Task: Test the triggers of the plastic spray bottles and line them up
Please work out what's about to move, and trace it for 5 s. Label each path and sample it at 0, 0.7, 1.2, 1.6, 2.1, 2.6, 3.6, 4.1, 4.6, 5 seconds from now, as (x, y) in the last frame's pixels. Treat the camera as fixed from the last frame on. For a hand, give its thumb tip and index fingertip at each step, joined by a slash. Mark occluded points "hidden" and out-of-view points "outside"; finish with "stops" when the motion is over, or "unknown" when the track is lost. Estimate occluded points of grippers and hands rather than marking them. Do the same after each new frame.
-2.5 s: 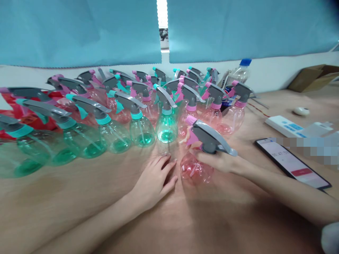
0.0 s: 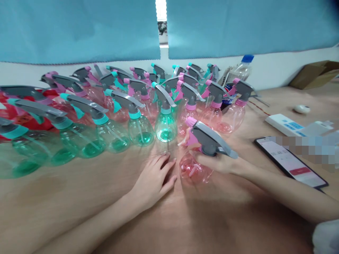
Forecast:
pink spray bottle: hidden (197, 156) (197, 155) (197, 155) (197, 156) (198, 155) (199, 156) (208, 156) (254, 146) (278, 100)
left hand: (175, 176)/(176, 162) (175, 176)/(176, 163) (175, 176)/(176, 162) (175, 176)/(176, 163) (175, 176)/(176, 162) (175, 176)/(176, 162) (175, 175)/(176, 162) (183, 172)/(185, 158) (219, 165)/(221, 152) (233, 154)/(236, 143)

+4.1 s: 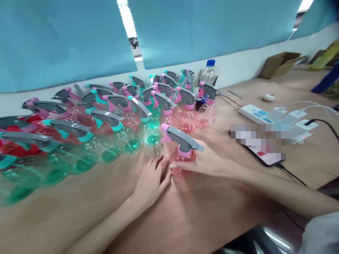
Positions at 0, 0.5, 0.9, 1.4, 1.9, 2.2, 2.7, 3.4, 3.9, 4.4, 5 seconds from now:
pink spray bottle: (182, 155) (222, 140) (240, 97) (225, 103) (226, 108) stops
green spray bottle: (13, 179) (13, 179) (13, 179) (13, 179) (13, 179) (13, 179) (13, 179) outside (6, 217) (52, 225) (150, 179)
left hand: (170, 172)/(170, 159) (200, 160)/(201, 148) (212, 148)/(214, 138) (213, 147)/(215, 137) (198, 155)/(203, 145) (154, 174)/(159, 161) outside (7, 190)/outside unknown
right hand: (174, 167)/(171, 145) (218, 154)/(219, 138) (232, 108)/(237, 94) (220, 112)/(223, 99) (227, 119)/(234, 105) (174, 153)/(174, 154) (46, 218)/(42, 216) (23, 217)/(18, 208) (33, 219)/(28, 210) (51, 244)/(59, 194) (124, 186)/(121, 163)

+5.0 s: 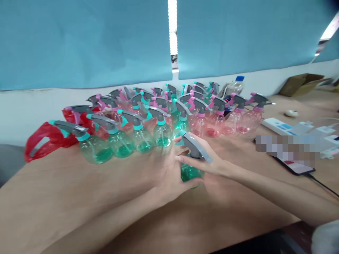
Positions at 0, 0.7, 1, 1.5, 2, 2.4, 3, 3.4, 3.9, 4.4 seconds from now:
green spray bottle: (192, 162) (211, 154) (217, 152) (218, 152) (217, 155) (216, 154) (218, 155) (218, 155) (221, 155) (224, 161)
left hand: (205, 182)/(194, 150) (214, 177)/(203, 148) (197, 170)/(193, 154) (197, 169)/(194, 156) stops
right hand: (180, 160)/(176, 143) (211, 145)/(207, 134) (218, 144)/(210, 131) (218, 142)/(216, 136) (217, 146)/(210, 136) (213, 146)/(208, 133) (217, 148)/(209, 133) (219, 148)/(210, 134) (221, 146)/(216, 140) (222, 152)/(218, 151)

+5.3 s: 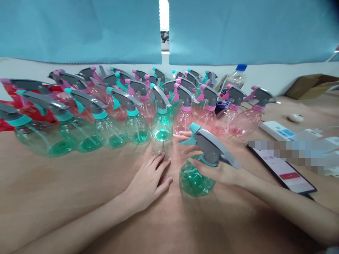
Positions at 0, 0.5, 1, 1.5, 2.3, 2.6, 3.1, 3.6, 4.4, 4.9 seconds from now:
right hand: (191, 160)/(179, 138) (186, 162)/(179, 140) (188, 162)/(183, 146) (195, 160)/(192, 156) (191, 159)/(183, 138) (191, 159)/(183, 136) (191, 158)/(186, 138) (191, 157)/(187, 150) (192, 159)/(191, 160) (194, 159)/(193, 150)

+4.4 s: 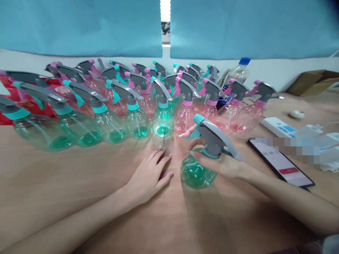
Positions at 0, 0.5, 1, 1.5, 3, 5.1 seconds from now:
green spray bottle: (201, 161) (203, 163) (201, 160) (201, 160) (205, 162) outside
left hand: (172, 172)/(172, 157) (172, 172)/(172, 157) (172, 172)/(171, 157) (172, 172)/(171, 157) (171, 171)/(171, 157) outside
right hand: (193, 153)/(192, 153) (195, 153)/(194, 143) (192, 151)/(187, 130) (192, 152)/(184, 132) (198, 153)/(196, 147) outside/(30, 131)

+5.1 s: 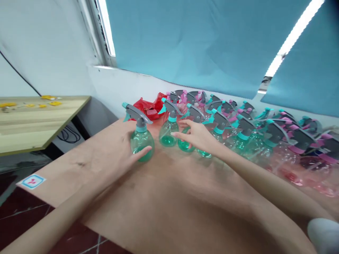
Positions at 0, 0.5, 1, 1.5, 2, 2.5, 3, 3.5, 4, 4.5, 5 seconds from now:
green spray bottle: (141, 138) (146, 130) (149, 124) (149, 121) stops
green spray bottle: (169, 128) (169, 128) (169, 129) (179, 148) (240, 190) (319, 216) (318, 198) (325, 196) (317, 194) stops
right hand: (172, 134)/(178, 124) (163, 130)/(171, 124) (161, 131)/(173, 122) (174, 157)/(183, 141) (263, 220)/(248, 181) outside/(329, 185) (323, 184)/(315, 166) (331, 186)/(328, 176) (319, 182)/(312, 162) (321, 181)/(308, 153) (320, 181)/(306, 164)

